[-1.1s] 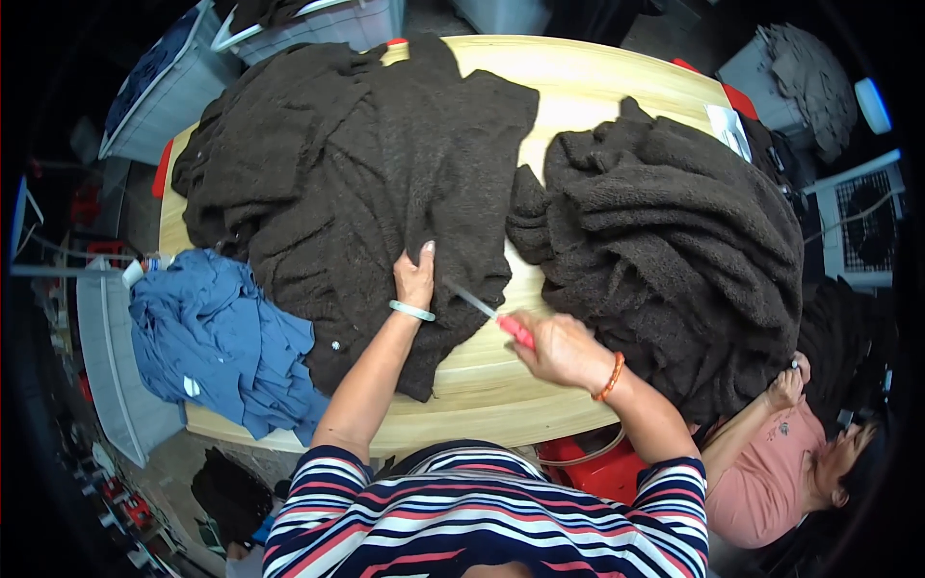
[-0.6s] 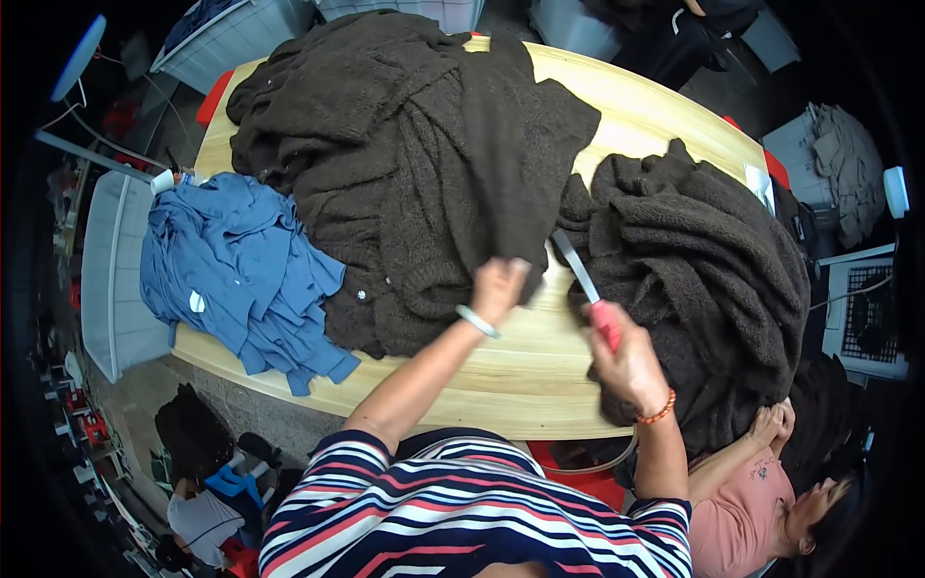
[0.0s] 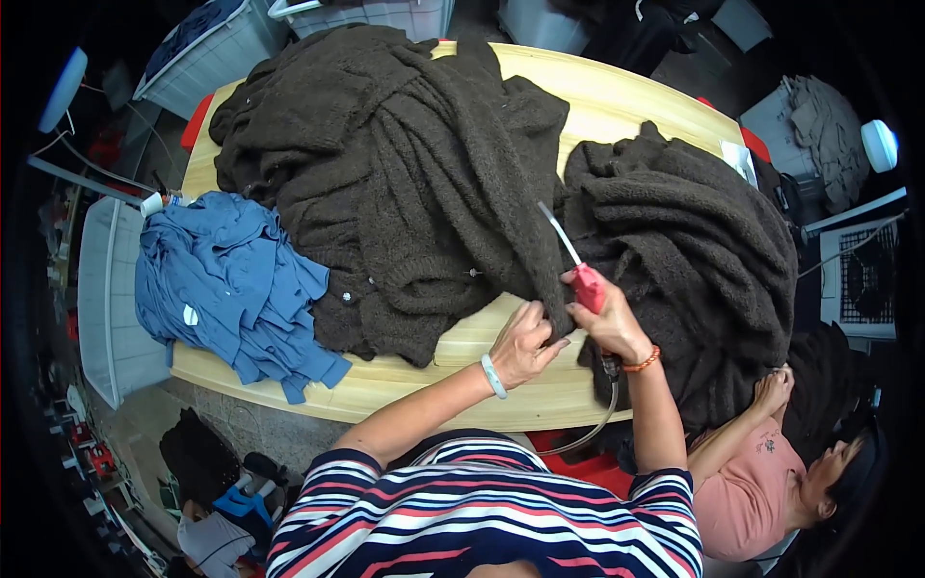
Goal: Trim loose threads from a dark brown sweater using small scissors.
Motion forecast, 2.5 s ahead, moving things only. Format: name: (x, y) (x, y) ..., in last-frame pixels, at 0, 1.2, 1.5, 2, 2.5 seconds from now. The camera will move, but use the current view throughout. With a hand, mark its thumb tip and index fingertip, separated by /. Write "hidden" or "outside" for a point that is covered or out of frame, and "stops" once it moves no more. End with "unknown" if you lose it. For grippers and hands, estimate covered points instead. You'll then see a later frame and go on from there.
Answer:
red-handled thread trimmer: (578, 266) (521, 366) (615, 313) (564, 304) (556, 301)
dark brown buttoned sweater: (477, 181) (504, 185) (410, 134) (427, 156) (444, 121)
left hand: (561, 341)/(555, 324) (505, 293)/(497, 262) (229, 168)/(246, 163) (441, 242)/(459, 188) (393, 97)/(395, 79)
right hand: (573, 305)/(568, 278) (548, 405)/(535, 365) (601, 347)/(600, 317) (567, 335)/(565, 313) (552, 334)/(555, 312)

